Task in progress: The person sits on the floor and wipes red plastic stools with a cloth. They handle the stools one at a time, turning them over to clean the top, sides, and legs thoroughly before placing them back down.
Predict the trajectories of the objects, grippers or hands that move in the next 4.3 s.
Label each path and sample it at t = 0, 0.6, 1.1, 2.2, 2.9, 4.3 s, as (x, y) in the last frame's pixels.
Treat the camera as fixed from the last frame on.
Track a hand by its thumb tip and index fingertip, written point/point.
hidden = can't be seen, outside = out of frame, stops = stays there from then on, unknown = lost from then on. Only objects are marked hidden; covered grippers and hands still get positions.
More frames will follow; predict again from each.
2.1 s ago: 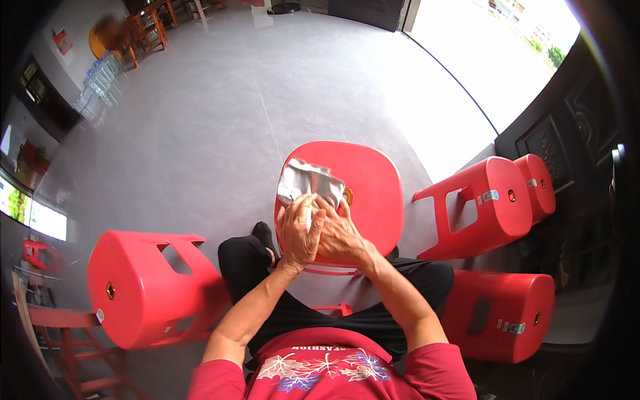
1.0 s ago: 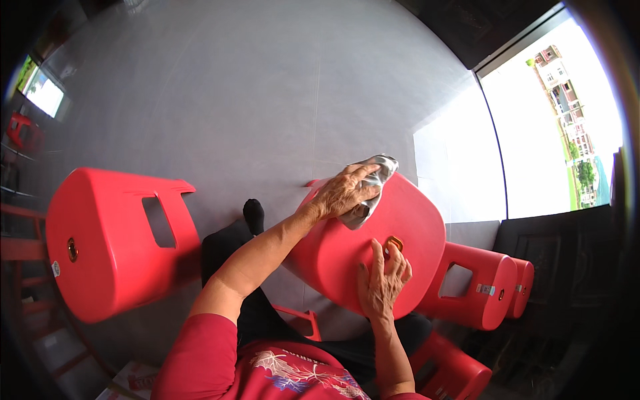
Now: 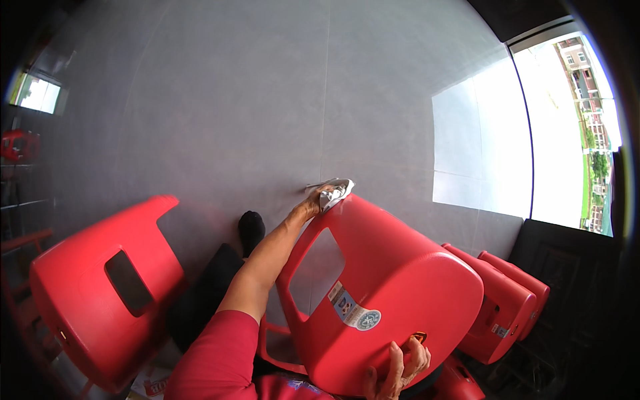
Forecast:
red plastic stool: (375, 290) (381, 291) (380, 312) (394, 308) (401, 286) (420, 334)
grey and white cloth: (335, 192) (311, 232) (294, 273) (365, 325) (297, 259) (417, 328)
left hand: (346, 183)/(360, 184) (313, 245)/(318, 224) (303, 295)/(305, 288) (361, 348)/(359, 325) (297, 260)/(301, 258) (396, 337)/(418, 304)
right hand: (370, 364)/(394, 342) (377, 350)/(399, 330) (378, 338)/(400, 322) (414, 331)/(446, 308) (412, 344)/(448, 316) (436, 340)/(469, 320)

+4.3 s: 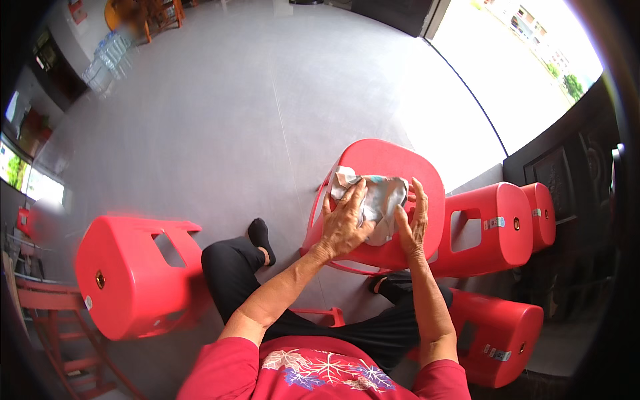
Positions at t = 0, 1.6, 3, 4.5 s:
red plastic stool: (378, 208) (369, 229) (356, 231) (346, 237)
grey and white cloth: (372, 203) (427, 250) (413, 216) (330, 146)
left hand: (366, 222)/(360, 184) (300, 214)/(313, 217) (281, 238)/(299, 243) (307, 247)/(317, 261)
right hand: (393, 206)/(409, 182) (425, 264)/(421, 244) (406, 229)/(413, 212) (327, 153)/(327, 146)

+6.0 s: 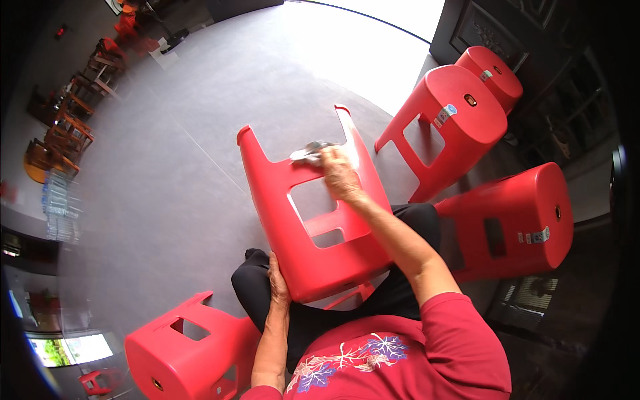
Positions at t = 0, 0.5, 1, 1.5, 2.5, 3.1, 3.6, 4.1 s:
red plastic stool: (315, 218) (313, 218) (337, 205) (310, 215) (305, 220) (294, 226) (294, 223) (300, 224)
grey and white cloth: (313, 154) (293, 154) (401, 176) (344, 192) (258, 198) (303, 173) (244, 176) (280, 207)
left hand: (268, 254)/(289, 251) (266, 255)/(287, 251) (266, 255)/(287, 248) (258, 260)/(273, 250) (274, 262)/(287, 254) (273, 263)/(285, 256) (279, 261)/(293, 254) (276, 260)/(288, 251)
right hand: (328, 163)/(324, 154) (309, 164)/(306, 156) (375, 173)/(374, 178) (343, 172)/(341, 175) (265, 200)/(260, 189) (300, 173)/(310, 158) (238, 167)/(233, 152) (274, 245)/(267, 222)

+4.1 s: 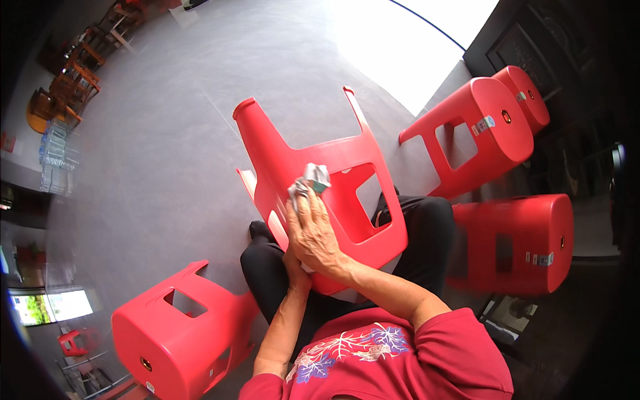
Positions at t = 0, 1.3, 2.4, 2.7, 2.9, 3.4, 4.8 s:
red plastic stool: (325, 205) (322, 200) (327, 202) (321, 204) (325, 205) (342, 206) (336, 215)
grey and white cloth: (310, 185) (302, 191) (371, 193) (378, 178) (376, 174) (340, 213) (315, 195)
left hand: (292, 240)/(304, 232) (278, 239)/(290, 230) (276, 237)/(289, 230) (265, 240)/(278, 231) (267, 240)/(278, 231) (322, 238)/(324, 240) (320, 252)/(327, 254)
right hand: (296, 225)/(294, 199) (277, 203)/(266, 191) (377, 196)/(378, 183) (377, 186)/(368, 186) (388, 185)/(379, 188) (359, 217)/(364, 207) (332, 208)/(326, 199)

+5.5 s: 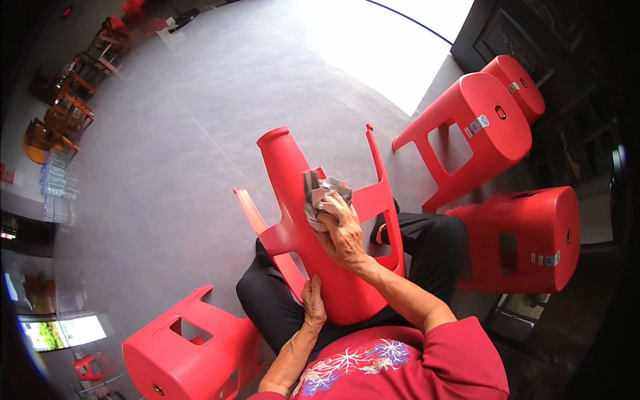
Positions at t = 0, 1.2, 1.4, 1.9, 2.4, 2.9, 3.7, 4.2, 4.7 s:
red plastic stool: (330, 240) (331, 232) (338, 235) (350, 242) (337, 240) (322, 233) (331, 242) (363, 247) (346, 229)
grey and white cloth: (326, 198) (350, 258) (331, 256) (340, 257) (306, 195) (307, 116) (351, 245) (428, 197) (407, 173)
left hand: (313, 275)/(321, 277) (278, 267)/(290, 257) (278, 274)/(274, 268) (345, 287)/(337, 283) (332, 298)/(315, 306) (328, 311)/(307, 316) (288, 288)/(271, 304) (244, 255)/(263, 253) (260, 256)/(274, 242)
right hand: (318, 225)/(317, 213) (351, 278)/(354, 268) (329, 273)/(338, 268) (338, 279)/(343, 270) (318, 206)/(312, 201) (313, 126)/(306, 119) (376, 265)/(372, 251) (429, 205)/(409, 199) (399, 189)/(390, 180)

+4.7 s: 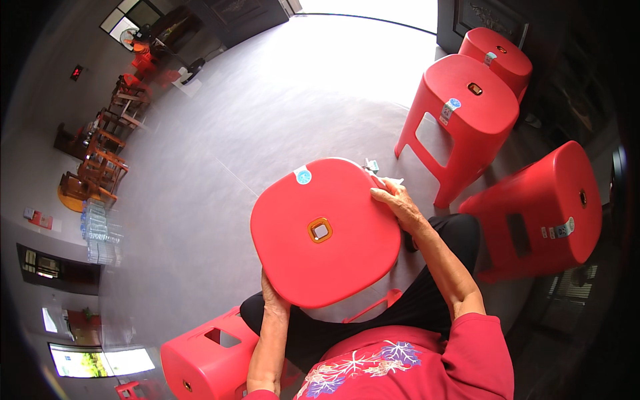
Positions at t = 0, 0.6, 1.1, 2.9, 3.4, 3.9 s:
grey and white cloth: (381, 175) (335, 150) (294, 283) (366, 175) (358, 187) (386, 201)
left hand: (267, 263)/(281, 252) (271, 261)/(277, 254) (240, 271)/(237, 264) (344, 269)/(330, 240) (337, 257)/(313, 228) (288, 280)/(297, 273)
right hand: (373, 190)/(370, 184) (342, 171)/(333, 156) (315, 300)/(302, 291) (365, 178)/(359, 179) (369, 209)/(359, 199) (371, 211)/(372, 209)

